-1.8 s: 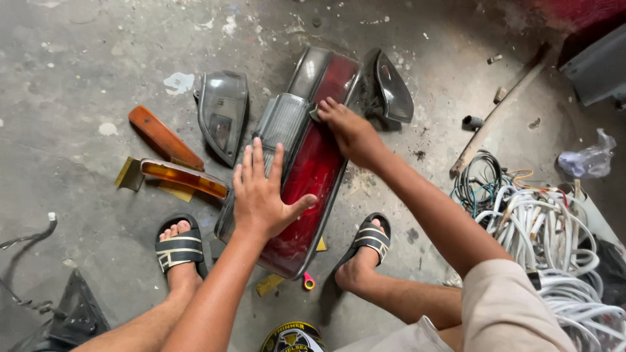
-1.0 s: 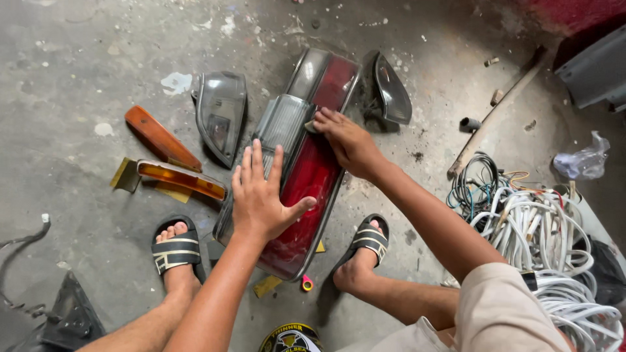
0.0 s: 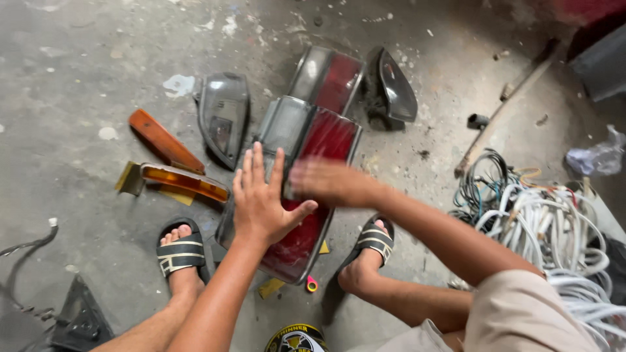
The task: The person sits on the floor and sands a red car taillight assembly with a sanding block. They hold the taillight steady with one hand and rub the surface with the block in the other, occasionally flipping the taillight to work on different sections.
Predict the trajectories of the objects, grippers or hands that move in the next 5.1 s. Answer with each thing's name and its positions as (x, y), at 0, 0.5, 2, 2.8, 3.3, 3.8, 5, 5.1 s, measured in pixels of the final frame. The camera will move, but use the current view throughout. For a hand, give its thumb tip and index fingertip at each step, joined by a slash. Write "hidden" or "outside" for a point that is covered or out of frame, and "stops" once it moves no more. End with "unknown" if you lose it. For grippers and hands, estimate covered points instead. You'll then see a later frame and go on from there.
small dark folded sandpaper pad: (292, 186) (290, 197) (322, 113) (307, 146) (290, 188) (313, 154) (337, 115) (327, 147)
left hand: (320, 208)/(280, 152) (318, 208)/(279, 152) (320, 210)/(278, 152) (320, 210)/(279, 153) (306, 194)/(278, 153) (299, 191)/(279, 154) (286, 178)/(282, 150) (286, 179)/(282, 152)
right hand: (313, 195)/(290, 187) (305, 211)/(284, 203) (336, 126)/(324, 112) (323, 152)/(305, 145) (306, 196)/(289, 190) (291, 185)/(313, 142) (306, 131)/(341, 107) (293, 170)/(329, 140)

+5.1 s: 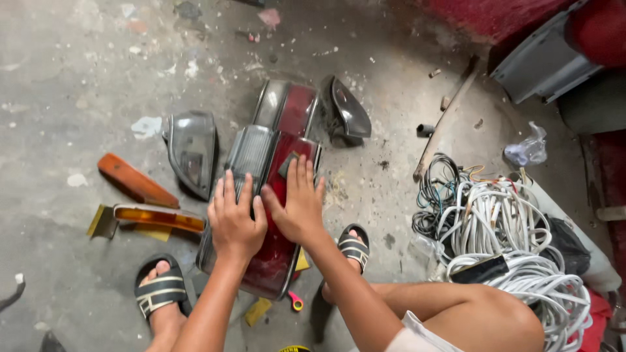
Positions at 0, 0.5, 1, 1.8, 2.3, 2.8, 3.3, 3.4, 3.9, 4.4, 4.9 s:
small dark folded sandpaper pad: (291, 165) (302, 138) (298, 158) (300, 135) (297, 161) (298, 135) (289, 169) (298, 139) (292, 163) (291, 138) (278, 170)
left hand: (256, 198)/(250, 175) (265, 200)/(250, 176) (265, 202)/(250, 176) (261, 199)/(251, 177) (269, 205)/(252, 179) (262, 200)/(250, 178) (262, 206)/(250, 181) (261, 200)/(251, 179) (257, 199)/(251, 177) (251, 201)/(250, 179) (251, 202)/(249, 182)
right hand: (261, 189)/(292, 159) (269, 154)/(305, 135) (262, 182)/(300, 154) (269, 154)/(301, 131) (268, 190)/(300, 156) (269, 152)/(301, 130) (261, 197)/(292, 163) (271, 160)/(301, 133) (263, 193)/(295, 159) (260, 156)/(286, 128) (246, 207)/(273, 167)

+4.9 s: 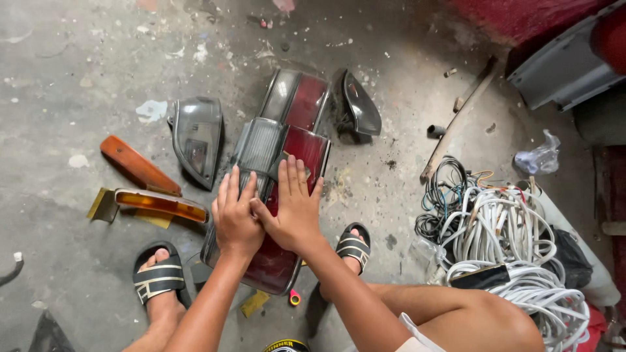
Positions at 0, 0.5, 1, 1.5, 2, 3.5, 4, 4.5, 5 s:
red and clear car taillight: (266, 205) (265, 204) (266, 205) (271, 205) (268, 206) (269, 206) (272, 219) stops
small dark folded sandpaper pad: (286, 165) (298, 128) (285, 176) (294, 150) (278, 198) (264, 273) (295, 275) (293, 254) (308, 227)
left hand: (255, 196)/(254, 175) (260, 191)/(256, 173) (257, 190)/(253, 172) (255, 193)/(256, 173) (250, 193)/(259, 172) (248, 188)/(253, 170) (292, 267)/(289, 251) (286, 254)/(285, 220) (264, 237)/(254, 222)
right hand: (250, 202)/(281, 162) (276, 143)/(301, 119) (253, 211)/(285, 170) (266, 175)/(290, 142) (254, 240)/(276, 190) (259, 287)/(258, 277) (294, 272)/(296, 254) (286, 260)/(292, 252) (316, 221)/(303, 213)

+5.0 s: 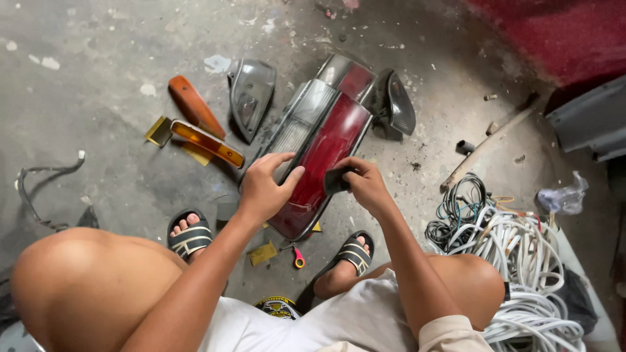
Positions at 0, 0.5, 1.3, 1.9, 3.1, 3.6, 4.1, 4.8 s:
small dark folded sandpaper pad: (336, 180) (322, 163) (327, 138) (321, 142) (321, 149) hidden hidden hidden
left hand: (302, 169)/(296, 156) (315, 181)/(310, 167) (285, 167)/(279, 141) stops
right hand: (345, 176)/(335, 167) (320, 157)/(322, 161) (314, 132)/(332, 143) (316, 135)/(331, 149) (309, 148)/(328, 158) (287, 187)/(304, 192) (293, 175)/(308, 184) (289, 179)/(305, 185)

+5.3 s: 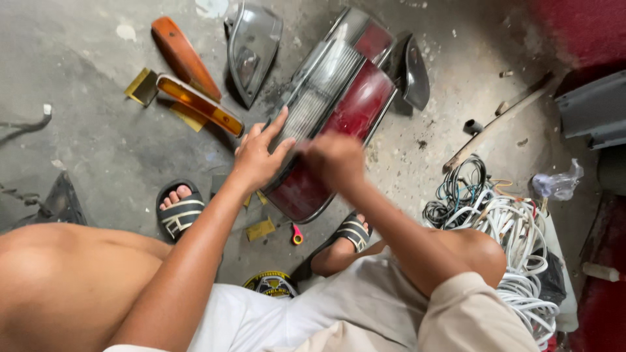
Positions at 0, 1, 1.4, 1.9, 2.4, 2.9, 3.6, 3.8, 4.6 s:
small dark folded sandpaper pad: hidden (348, 139) (341, 156) (305, 167) hidden hidden (321, 146) hidden hidden
right hand: (301, 148)/(316, 160) (333, 126)/(342, 128) (337, 156)/(331, 153) (308, 174)/(296, 166) (301, 183)/(290, 177) (306, 182)/(292, 175) (321, 158)/(310, 148) (319, 161)/(306, 152) (350, 132)/(330, 129)

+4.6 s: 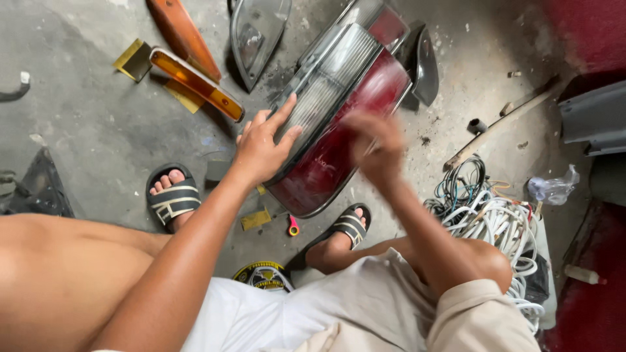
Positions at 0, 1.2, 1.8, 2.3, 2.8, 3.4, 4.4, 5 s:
small dark folded sandpaper pad: hidden (350, 132) (356, 120) (336, 142) (357, 121) (365, 100) (357, 110) (339, 136)
left hand: (297, 127)/(295, 96) (305, 185)/(292, 97) stops
right hand: (363, 125)/(342, 120) (327, 128)/(333, 126) (335, 119)/(344, 118) (315, 146)/(320, 140) (339, 119)/(344, 120) (350, 95)/(361, 113) (340, 104)/(357, 121) (325, 129)/(340, 142)

